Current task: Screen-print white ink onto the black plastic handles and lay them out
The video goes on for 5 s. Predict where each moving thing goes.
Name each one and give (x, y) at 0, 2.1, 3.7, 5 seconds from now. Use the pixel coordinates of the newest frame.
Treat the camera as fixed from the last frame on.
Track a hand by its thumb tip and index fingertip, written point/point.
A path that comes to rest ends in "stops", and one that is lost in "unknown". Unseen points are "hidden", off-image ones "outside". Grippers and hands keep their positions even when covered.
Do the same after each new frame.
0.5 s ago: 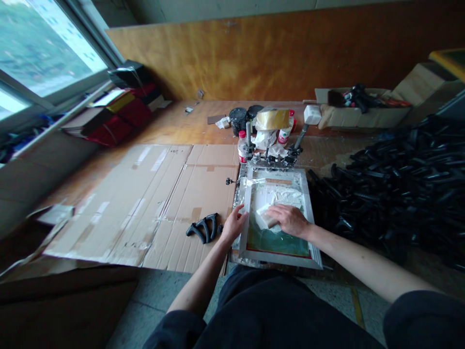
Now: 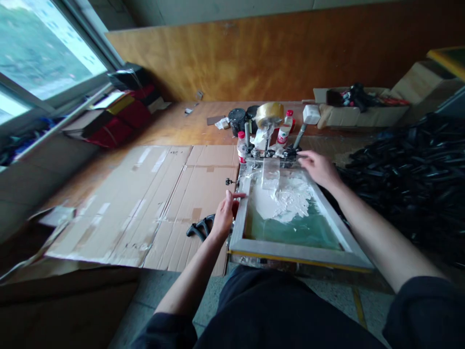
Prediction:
aluminium screen-printing frame: (287, 213) (284, 217) (308, 163) (284, 162)
bunch of black plastic handles: (201, 229) (201, 229) (201, 229) (185, 215)
left hand: (230, 192)/(245, 195) (244, 208)/(246, 204) (232, 167)/(245, 166) unknown
right hand: (300, 161)/(299, 155) (312, 189)/(306, 184) (300, 185)/(301, 188) (201, 231)/(208, 226)

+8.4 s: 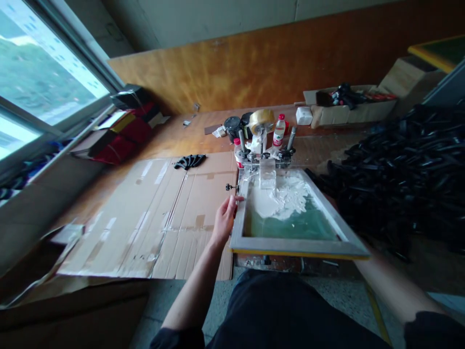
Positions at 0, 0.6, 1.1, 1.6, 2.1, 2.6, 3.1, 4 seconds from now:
aluminium screen-printing frame: (285, 208) (277, 215) (278, 215) (283, 197) (292, 169) (292, 169) (285, 213) (277, 214)
small ink squeegee: (267, 174) (269, 222) (273, 214) (268, 155) (268, 155) (268, 155) (268, 155) (266, 217)
black plastic handle: hidden hidden hidden (274, 214) (231, 216) (214, 228) stops
left hand: (236, 199)/(244, 199) (249, 219)/(245, 210) (248, 218)/(244, 210) unknown

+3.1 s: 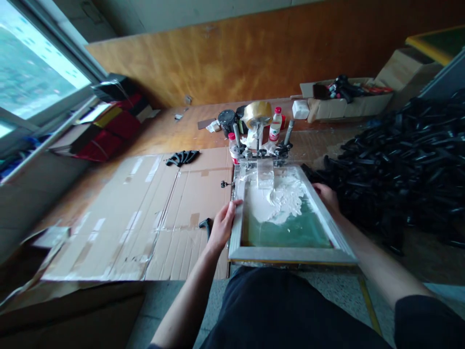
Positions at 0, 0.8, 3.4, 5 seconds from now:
aluminium screen-printing frame: (282, 211) (273, 211) (277, 213) (295, 159)
small ink squeegee: (265, 174) (262, 215) (264, 169) (264, 169)
left hand: (234, 204)/(241, 201) (244, 216)/(241, 209) (242, 213)/(240, 205) (218, 167)/(235, 164)
right hand: (311, 184)/(304, 180) (271, 215)/(264, 215) (304, 181)/(301, 178) (289, 196)/(292, 198)

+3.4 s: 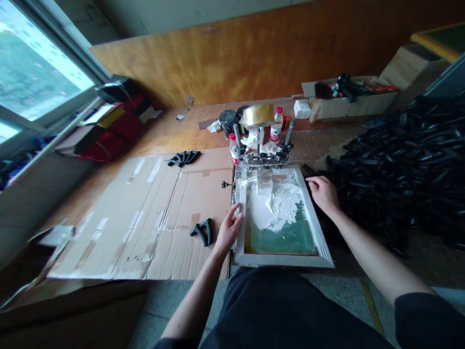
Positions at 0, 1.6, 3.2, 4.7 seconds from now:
aluminium screen-printing frame: (278, 213) (296, 160) (284, 211) (288, 195)
left hand: (242, 213)/(240, 206) (217, 168)/(234, 164) (227, 202)/(240, 200) (219, 187)/(235, 185)
right hand: (305, 181)/(302, 179) (290, 196)/(292, 199) unknown

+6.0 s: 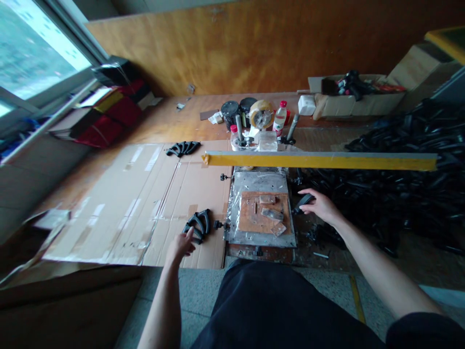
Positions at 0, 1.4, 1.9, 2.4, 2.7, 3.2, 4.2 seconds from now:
aluminium screen-printing frame: (298, 159) (273, 207) (273, 208) (302, 158) (267, 148) stops
small ink squeegee: (268, 142) (269, 218) (264, 193) (266, 144) stops
bunch of black plastic handles: (198, 225) (198, 225) (198, 225) (198, 225) (198, 225) (198, 225) (183, 220)
black plastic handle: (303, 203) hidden hidden (261, 207) (255, 203) (160, 263) (141, 227)
left hand: (196, 224)/(197, 238) (242, 215)/(239, 206) (241, 214)/(239, 206) (218, 159)/(235, 159) (245, 198)/(254, 201) (183, 248)/(196, 249) (179, 225)/(180, 234)
right hand: (299, 207)/(297, 195) (276, 215)/(268, 219) (264, 200)/(258, 192) unknown

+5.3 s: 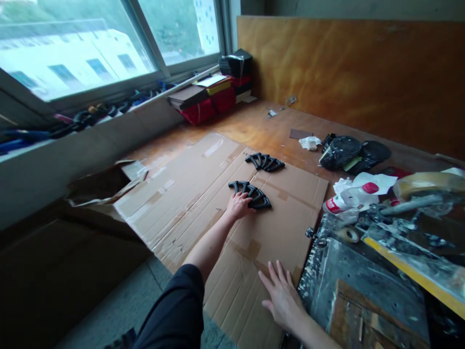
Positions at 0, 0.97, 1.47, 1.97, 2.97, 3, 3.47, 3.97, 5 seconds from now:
aluminium screen-printing frame: (425, 257) (425, 257) (425, 257) (425, 257) outside (383, 343) (367, 326) (373, 332) outside
small ink squeegee: outside outside outside outside outside outside outside outside (449, 254)
bunch of black plastic handles: (251, 195) (265, 187) stops
left hand: (255, 212)/(253, 201) (256, 232)/(248, 220) unknown
right hand: (268, 306)/(259, 273) outside outside outside outside outside outside outside outside

